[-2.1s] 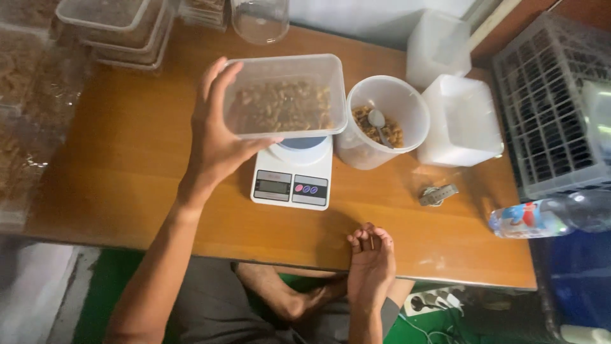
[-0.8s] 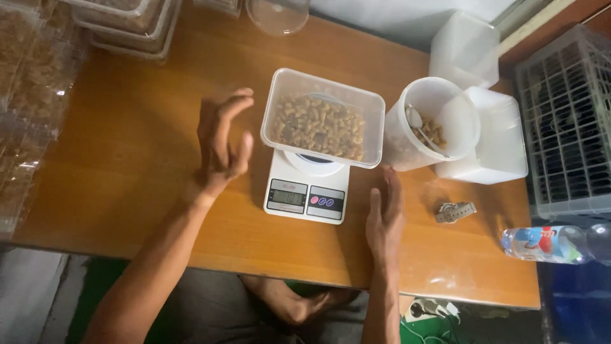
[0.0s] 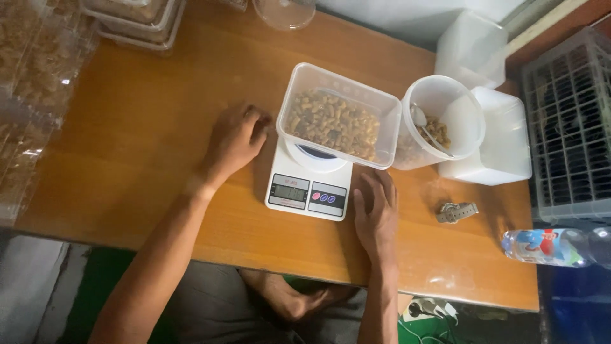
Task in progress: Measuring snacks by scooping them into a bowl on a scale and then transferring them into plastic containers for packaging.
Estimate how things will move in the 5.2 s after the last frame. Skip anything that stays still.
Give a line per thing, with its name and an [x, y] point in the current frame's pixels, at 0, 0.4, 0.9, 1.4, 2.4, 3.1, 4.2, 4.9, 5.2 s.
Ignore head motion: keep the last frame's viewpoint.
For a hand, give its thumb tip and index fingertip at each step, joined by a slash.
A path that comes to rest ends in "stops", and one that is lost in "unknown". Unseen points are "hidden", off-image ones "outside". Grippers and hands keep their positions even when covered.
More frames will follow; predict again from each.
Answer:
clear rectangular container of snacks: [338, 118] [338, 118] [338, 118] [338, 118] [338, 118] [338, 118] [338, 118] outside outside
left hand: [270, 127]/[265, 120] [269, 129]/[265, 120] [268, 129]/[262, 122] [292, 154]/[287, 117] [293, 150]/[283, 94] [292, 157]/[286, 107] [282, 155]/[255, 65] [241, 52]/outside outside
right hand: [360, 190]/[366, 177] [354, 198]/[370, 165] [357, 192]/[376, 162] [353, 192]/[354, 176] [352, 196]/[382, 164] [346, 200]/[373, 163] [364, 203]/[354, 180] [361, 207]/[358, 183] [364, 210]/[362, 188]

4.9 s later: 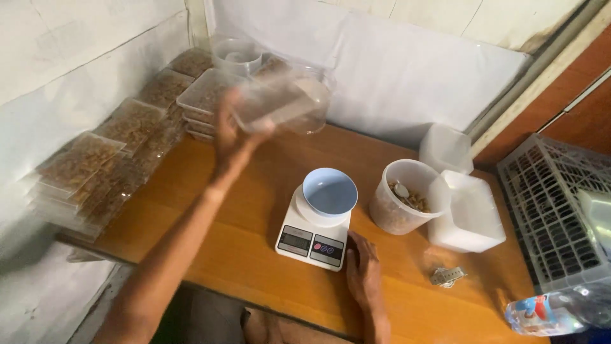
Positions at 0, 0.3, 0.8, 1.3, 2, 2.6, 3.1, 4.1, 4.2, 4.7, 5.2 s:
clear rectangular container of snacks: [277, 103] [207, 73] [211, 80] [205, 85] stops
round translucent snack tub: [409, 196] [409, 196] [409, 196] [409, 196] [398, 185] [379, 160] [355, 148] stops
empty clear rectangular container: hidden hidden hidden hidden hidden hidden hidden [440, 191] [439, 187] [232, 220] [244, 200]
left hand: [268, 123]/[251, 90] [225, 86]/[182, 68] [237, 106]/[181, 81] [252, 178]/[260, 183] [246, 175]/[255, 183] [246, 176]/[255, 182] [246, 175]/[255, 181] [241, 177]/[252, 181] [240, 178]/[252, 181] [220, 165]/[222, 163] [225, 163]/[228, 160]
right hand: [351, 251]/[348, 231] [352, 252]/[351, 234] [352, 250]/[352, 233] [389, 242]/[408, 232] [391, 202]/[415, 198] [373, 182]/[392, 172] [428, 193]/[457, 190] [456, 199]/[454, 202] [458, 193]/[456, 199] [290, 209]/[289, 213] [325, 186]/[309, 179]

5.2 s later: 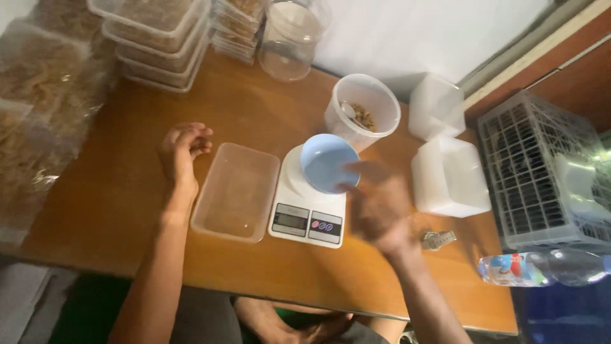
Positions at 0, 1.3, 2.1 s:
empty clear rectangular container: [236, 192] [236, 192] [151, 203]
clear rectangular lid: hidden [502, 98] [257, 253]
left hand: [198, 132]/[202, 127] [209, 123]/[219, 116] [117, 223]/[109, 191]
right hand: [359, 184]/[345, 181] [536, 114]/[533, 111] [284, 299]/[296, 273]

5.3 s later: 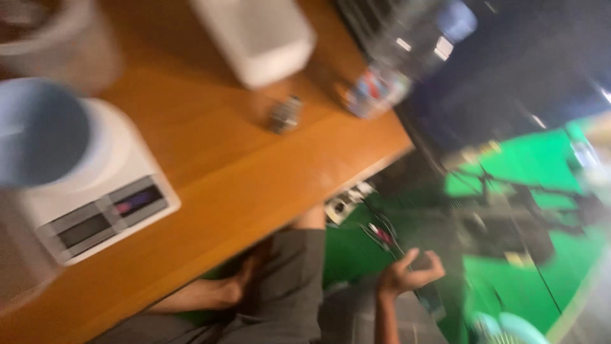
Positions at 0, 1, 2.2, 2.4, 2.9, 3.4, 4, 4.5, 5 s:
metal spoon: outside outside [4, 14] outside outside outside outside outside outside
empty clear rectangular container: [17, 253] [17, 253] [17, 253] [17, 253] [17, 253] [17, 253] [17, 253] outside outside
right hand: [419, 252]/[430, 257] outside outside outside outside outside outside outside outside

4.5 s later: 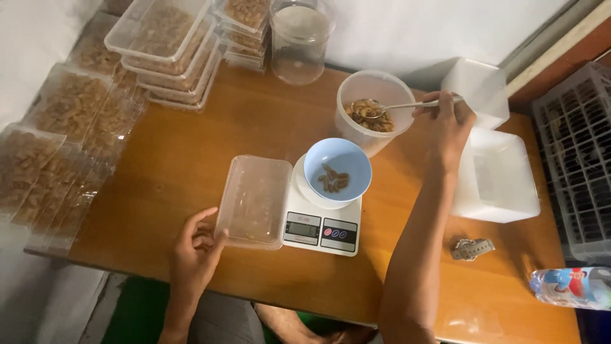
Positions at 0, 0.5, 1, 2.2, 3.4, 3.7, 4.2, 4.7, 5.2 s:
metal spoon: [401, 106] [420, 113] [442, 117] [401, 113] [405, 119] [416, 122] [412, 121] stops
empty clear rectangular container: [254, 202] [249, 143] [348, 34] [247, 188] stops
wristwatch: [472, 249] [472, 249] [472, 249] [472, 249] [497, 276] [504, 283] [500, 266] stops
left hand: [225, 232]/[217, 212] [212, 179]/[205, 148] [330, 64]/[349, 43] [212, 208]/[199, 197] [466, 279]/[493, 273] [489, 274]/[498, 273] [477, 258]/[484, 263] [467, 273]/[471, 264] [477, 272]/[479, 272]
right hand: [444, 93]/[422, 101] [464, 85]/[436, 98] [492, 95]/[461, 105] [435, 96]/[412, 109] [446, 87]/[414, 104] [462, 91]/[426, 108] stops

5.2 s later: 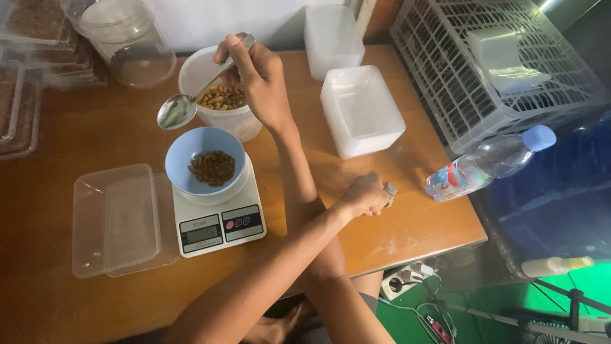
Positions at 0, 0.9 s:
left hand: [377, 202]/[378, 202] [371, 189]/[368, 183]
right hand: [231, 39]/[220, 66] [217, 43]/[209, 72]

